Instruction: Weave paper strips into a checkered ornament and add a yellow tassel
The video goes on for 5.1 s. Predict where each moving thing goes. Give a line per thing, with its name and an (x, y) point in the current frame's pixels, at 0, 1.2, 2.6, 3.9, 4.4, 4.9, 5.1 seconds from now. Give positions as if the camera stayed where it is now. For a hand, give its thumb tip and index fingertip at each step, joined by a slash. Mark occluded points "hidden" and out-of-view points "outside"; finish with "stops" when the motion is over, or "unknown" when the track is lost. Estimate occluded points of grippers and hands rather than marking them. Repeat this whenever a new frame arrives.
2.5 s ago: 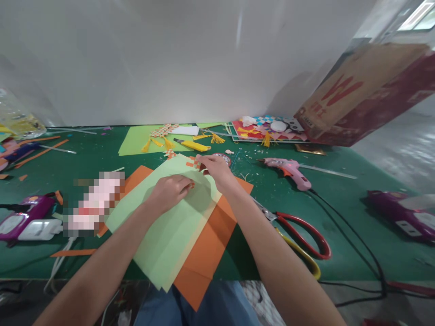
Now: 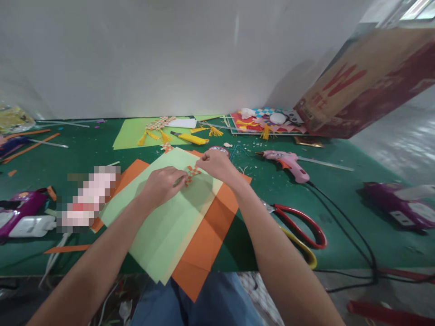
orange and green woven paper piece: (166, 148) (166, 148) (166, 148) (188, 159) stops
left hand: (184, 177)/(185, 178) (185, 179)/(185, 178) (184, 184)/(183, 189) (139, 158)/(140, 155) (115, 176)/(93, 163) (122, 172)/(90, 154) (137, 161)/(125, 144)
right hand: (199, 165)/(207, 166) (203, 169)/(190, 166) (166, 151)/(169, 148) (185, 164)/(195, 165) (185, 165)/(186, 162) stops

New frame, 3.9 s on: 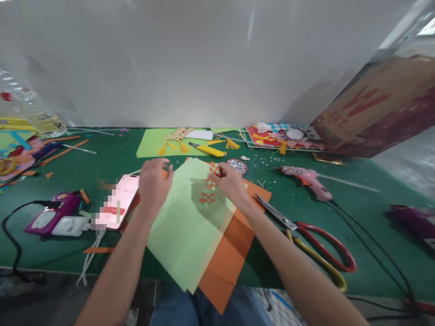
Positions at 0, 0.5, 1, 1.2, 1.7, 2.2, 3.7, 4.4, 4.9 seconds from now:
orange and green woven paper piece: (214, 169) (214, 170) (214, 170) (214, 170) (219, 167) (216, 170) (204, 181) (208, 183) (208, 184)
left hand: (169, 167)/(170, 164) (144, 182)/(125, 169) (152, 178)/(125, 160) (168, 169)/(156, 153) (211, 178)/(212, 177) (214, 188)/(213, 179) (203, 169)/(205, 177) (209, 179)/(204, 188) (207, 181)/(204, 188)
right hand: (211, 174)/(221, 176) (211, 176)/(211, 173) (211, 177)/(211, 173) (211, 176)/(214, 174) (214, 169)/(223, 172) (212, 172)/(219, 174) (210, 177)/(210, 179) (210, 179)/(211, 183) (208, 180)/(209, 184)

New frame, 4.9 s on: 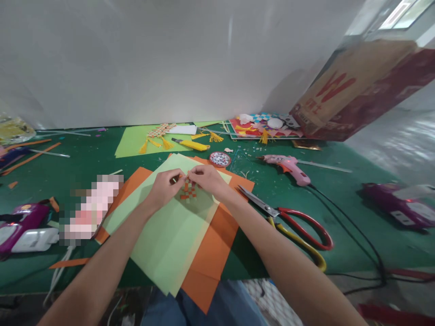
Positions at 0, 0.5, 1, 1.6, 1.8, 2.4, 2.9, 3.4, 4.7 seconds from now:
pink hot glue gun: (290, 166) (290, 166) (290, 166) (290, 166) (290, 166) (290, 166) (290, 166) (286, 165) (227, 184)
orange and green woven paper piece: (188, 181) (188, 182) (187, 181) (185, 182) (186, 181) (185, 173) (183, 174) (187, 186) (193, 196)
left hand: (186, 178)/(183, 186) (186, 178)/(182, 186) (183, 176)/(180, 184) (182, 176)/(179, 183) (184, 174)/(180, 183) (182, 168)/(178, 176) (184, 171)/(179, 178) (192, 183)/(187, 192) (195, 192)/(189, 198)
right hand: (188, 177)/(189, 181) (188, 178)/(188, 181) (191, 176)/(190, 181) (183, 176)/(187, 180) (183, 176)/(188, 180) (190, 168)/(193, 174) (202, 167)/(199, 168) (285, 170)/(298, 174) (235, 195)/(237, 186)

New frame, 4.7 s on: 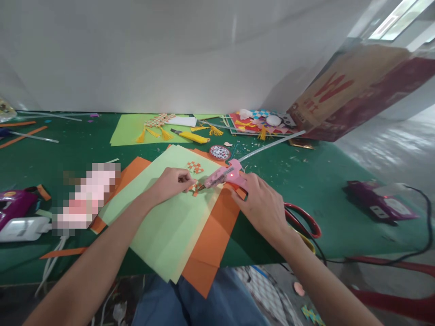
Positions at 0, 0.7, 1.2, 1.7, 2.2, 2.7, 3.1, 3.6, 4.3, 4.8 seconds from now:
pink hot glue gun: (230, 175) (229, 175) (229, 176) (232, 175) (234, 175) (236, 176) (253, 171) (288, 170) (285, 172) (285, 172)
orange and green woven paper piece: (194, 187) (194, 187) (194, 187) (195, 187) (195, 187) (195, 185) (196, 179) (182, 160) (183, 162) (185, 163)
left hand: (196, 182)/(190, 189) (197, 182)/(189, 189) (196, 182)/(188, 189) (197, 182)/(189, 189) (198, 182)/(188, 189) (197, 180)/(190, 187) (198, 175)/(191, 182) (181, 156)/(176, 163) (182, 158)/(177, 163) (185, 160)/(179, 165)
right hand: (236, 187)/(237, 179) (233, 186)/(236, 178) (235, 189)/(236, 182) (238, 188)/(239, 181) (242, 189)/(241, 182) (242, 189)/(243, 182) (246, 182)/(260, 177) (279, 174)/(293, 173) (191, 187)/(191, 184) (191, 185)/(193, 184)

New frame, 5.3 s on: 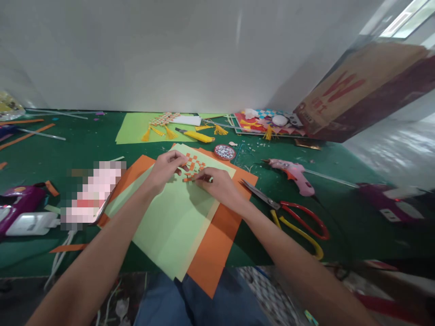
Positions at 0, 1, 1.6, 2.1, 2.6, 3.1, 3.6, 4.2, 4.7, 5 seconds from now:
orange and green woven paper piece: (192, 179) (195, 179) (200, 178) (201, 171) (199, 170) (198, 173) (198, 173) (199, 174) (201, 178) (202, 179)
left hand: (191, 158)/(184, 163) (189, 157)/(184, 162) (189, 158)/(184, 162) (188, 156)/(182, 161) (188, 155)/(182, 159) (191, 157)/(185, 162) (193, 158)/(186, 162) (195, 159)/(186, 164) (199, 163)/(191, 167) (200, 164)/(192, 169)
right hand: (198, 181)/(195, 183) (192, 182)/(190, 176) (194, 183)/(197, 177) (202, 171)/(212, 178) (207, 162)/(212, 168) (197, 169)/(211, 161) (197, 168)/(211, 163) (197, 169)/(209, 163) (196, 171)/(203, 174) (196, 171)/(205, 176)

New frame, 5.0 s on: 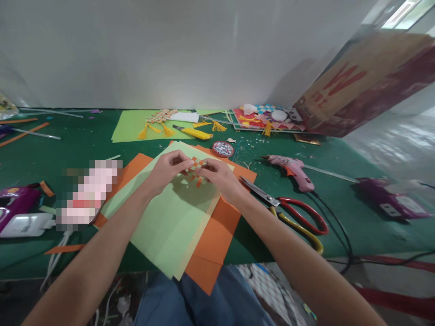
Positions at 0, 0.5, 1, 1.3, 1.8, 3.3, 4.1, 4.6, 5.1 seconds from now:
right hand: (192, 169)/(202, 174) (192, 169)/(199, 172) (193, 171)/(197, 173) (192, 171)/(195, 174) (192, 171)/(196, 175) (197, 170)/(198, 173) (197, 168)/(199, 171) (197, 169)/(199, 171) (201, 158)/(203, 165)

